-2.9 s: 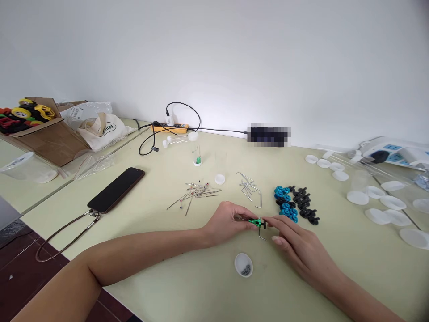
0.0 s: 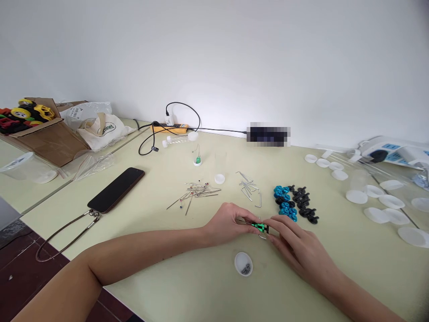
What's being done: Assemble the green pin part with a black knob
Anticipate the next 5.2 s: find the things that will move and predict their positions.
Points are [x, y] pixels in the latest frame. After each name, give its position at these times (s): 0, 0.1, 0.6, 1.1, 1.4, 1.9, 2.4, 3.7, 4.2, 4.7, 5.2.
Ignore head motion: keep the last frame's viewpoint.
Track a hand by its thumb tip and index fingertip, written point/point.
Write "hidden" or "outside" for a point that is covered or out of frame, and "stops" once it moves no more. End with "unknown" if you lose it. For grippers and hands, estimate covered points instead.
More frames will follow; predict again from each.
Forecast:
green pin part with black knob: [260, 227] [260, 228] [261, 229] [260, 225] [259, 224] [261, 233] [265, 226] [238, 208] [236, 214] stops
left hand: [263, 234]/[264, 224] [263, 234]/[265, 225] [263, 235]/[265, 227] [263, 232]/[264, 223] [263, 231]/[262, 224] [261, 237]/[260, 232] [260, 227]/[246, 192] [250, 205]/[253, 212] [254, 218]/[254, 212] [254, 222]/[254, 213] [254, 224]/[254, 213]
right hand: [274, 237]/[263, 221] [274, 237]/[263, 221] [272, 238]/[266, 228] [277, 238]/[266, 222] [282, 242]/[267, 220] [268, 240]/[266, 234] [278, 236]/[272, 226] [289, 155]/[271, 149] [285, 145]/[271, 137] [282, 149]/[268, 145] [282, 151]/[267, 147]

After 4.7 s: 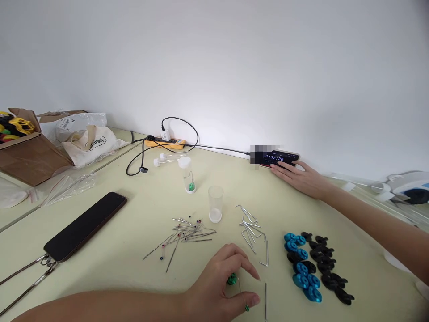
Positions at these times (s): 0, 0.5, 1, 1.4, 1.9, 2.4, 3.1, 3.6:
green pin part with black knob: [233, 280] [233, 280] [233, 279] [233, 277] [237, 279] [245, 277] [214, 192] [207, 210]
left hand: [258, 302]/[257, 279] [257, 304]/[257, 279] [257, 304]/[259, 280] [250, 305]/[253, 277] [239, 282]/[250, 289] [258, 292]/[257, 275] [223, 210]/[214, 191] [218, 208]/[216, 194]
right hand: [290, 177]/[273, 171] [291, 178]/[273, 174] [293, 177]/[275, 169] [294, 185]/[281, 176] [228, 276]/[225, 293] [278, 273]/[259, 264] [244, 182]/[234, 174] [227, 194]/[231, 203]

